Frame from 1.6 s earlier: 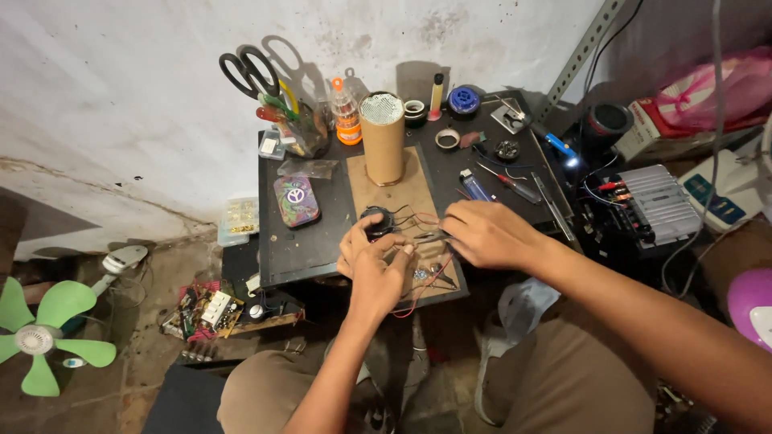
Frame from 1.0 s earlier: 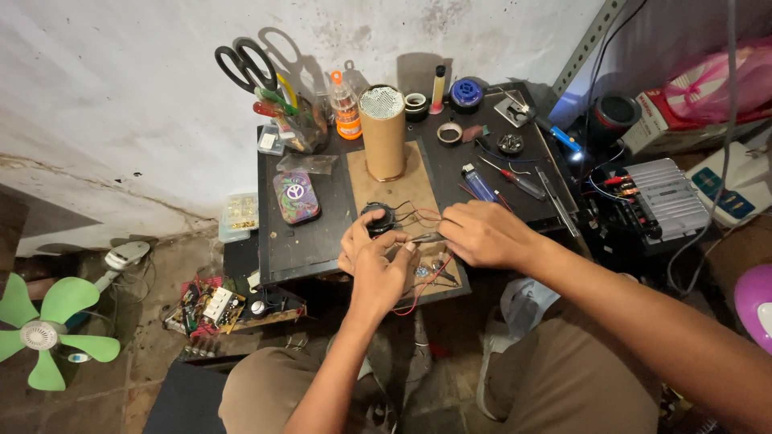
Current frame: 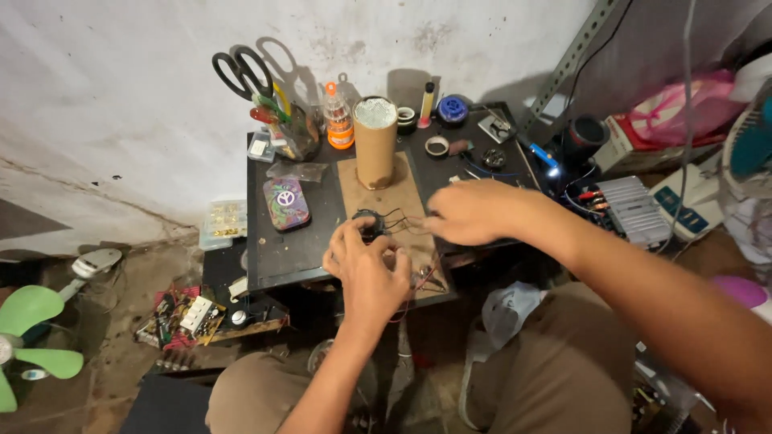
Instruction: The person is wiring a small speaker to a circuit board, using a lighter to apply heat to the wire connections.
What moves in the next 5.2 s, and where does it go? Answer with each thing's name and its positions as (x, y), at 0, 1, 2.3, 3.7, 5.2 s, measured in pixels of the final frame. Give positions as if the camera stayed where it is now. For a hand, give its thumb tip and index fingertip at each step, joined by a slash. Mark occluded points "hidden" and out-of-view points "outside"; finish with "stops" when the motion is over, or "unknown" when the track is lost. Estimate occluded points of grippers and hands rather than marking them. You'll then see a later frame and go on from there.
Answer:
black-handled pliers: (420, 222) (476, 203) stops
left hand: (398, 256)/(394, 258) (405, 256)/(403, 256) (406, 254)/(399, 256) (401, 258)/(392, 242) (404, 259)/(404, 256)
right hand: (426, 225)/(452, 229) (427, 240)/(425, 237) (412, 250)/(425, 248) (414, 246)/(410, 245) (463, 215)/(461, 211)

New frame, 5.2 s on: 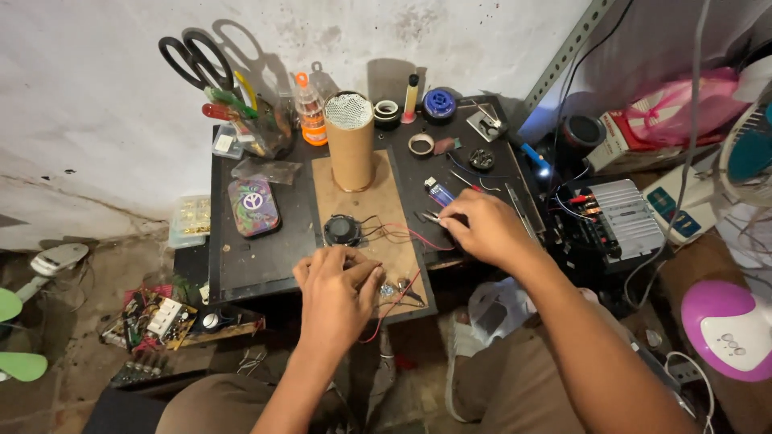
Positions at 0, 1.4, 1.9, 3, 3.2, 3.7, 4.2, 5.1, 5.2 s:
black heat-shrink sleeve: hidden (436, 204) (444, 209) (386, 255) (386, 257) hidden hidden hidden hidden
right hand: (446, 224)/(445, 220) (444, 210)/(436, 197) (451, 215)/(444, 201) (393, 253)/(387, 254) (392, 256)/(386, 256) (403, 243)/(396, 239) (394, 256)/(385, 249) (389, 259)/(390, 256) (389, 259)/(391, 256)

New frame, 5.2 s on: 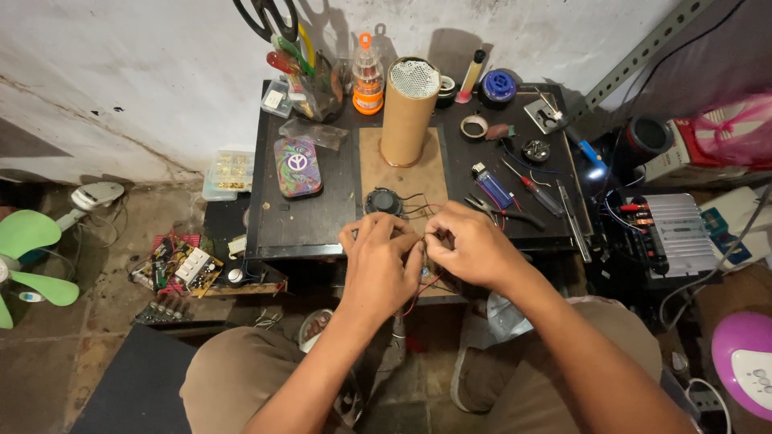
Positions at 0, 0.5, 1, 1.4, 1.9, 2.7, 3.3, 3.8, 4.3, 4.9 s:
right hand: (431, 240)/(433, 237) (444, 228)/(438, 225) (434, 235)/(426, 235) (429, 237)/(421, 237) (427, 237)/(422, 234) (426, 239)/(418, 238) (425, 236)/(418, 236) (426, 237)/(422, 237) (426, 239)/(422, 240) (432, 229)/(421, 223)

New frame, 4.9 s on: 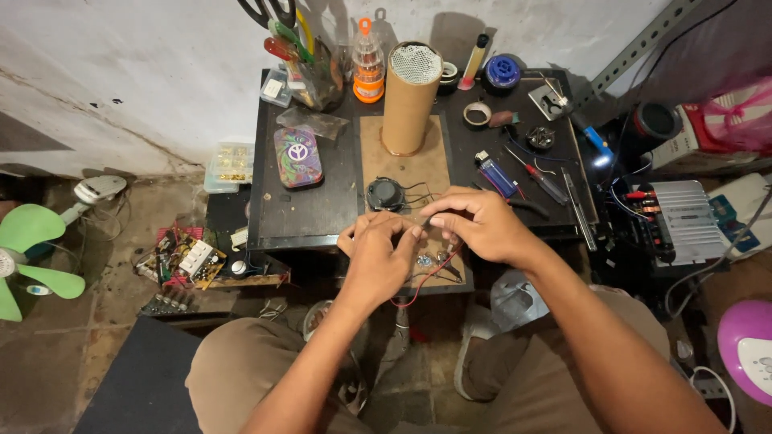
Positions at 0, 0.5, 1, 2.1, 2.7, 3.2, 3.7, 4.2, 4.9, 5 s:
right hand: (434, 219)/(422, 212) (433, 222)/(423, 218) (430, 221)/(422, 223) stops

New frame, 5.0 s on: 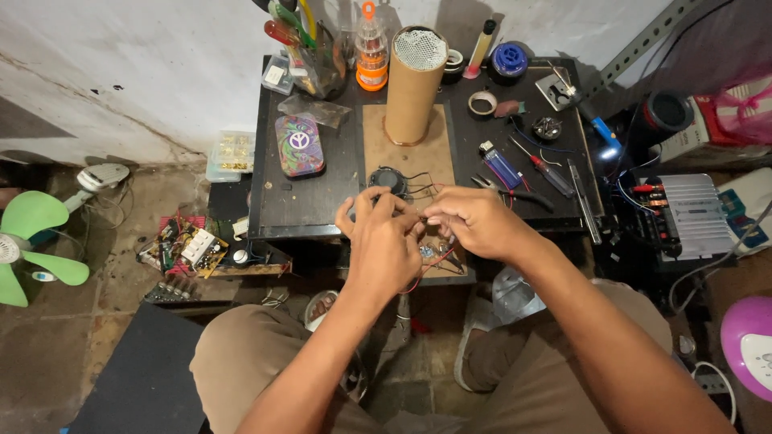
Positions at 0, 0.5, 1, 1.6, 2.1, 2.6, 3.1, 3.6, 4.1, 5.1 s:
black heat-shrink sleeve: (425, 218) (427, 216) (439, 199) (432, 215) (429, 217) (427, 220) (425, 220) hidden hidden (427, 223)
right hand: (432, 211)/(423, 216) (434, 210)/(427, 212) (446, 196)/(440, 194) (438, 209)/(433, 211) (434, 214)/(432, 215) (433, 216)/(427, 215) (433, 217)/(425, 216) (432, 216)/(430, 216) (431, 220)/(433, 220) (433, 218)/(431, 224)

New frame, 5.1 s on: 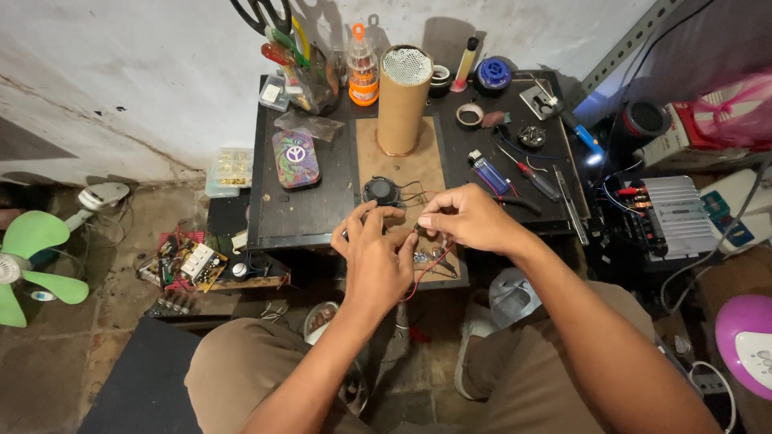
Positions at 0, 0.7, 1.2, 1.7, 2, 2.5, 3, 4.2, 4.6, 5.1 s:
purple lighter: (489, 172) (489, 172) (489, 172) (487, 169) (484, 165) (504, 149) (443, 217) (428, 209) (442, 199) (455, 206)
right hand: (425, 223)/(424, 230) (420, 224)/(421, 230) (426, 224)/(424, 227) (496, 172)/(500, 158) (486, 176)/(494, 164) (497, 163)/(514, 146) (428, 223)/(421, 218) (424, 228)/(434, 232) (426, 221)/(434, 222) (449, 212)/(444, 207)

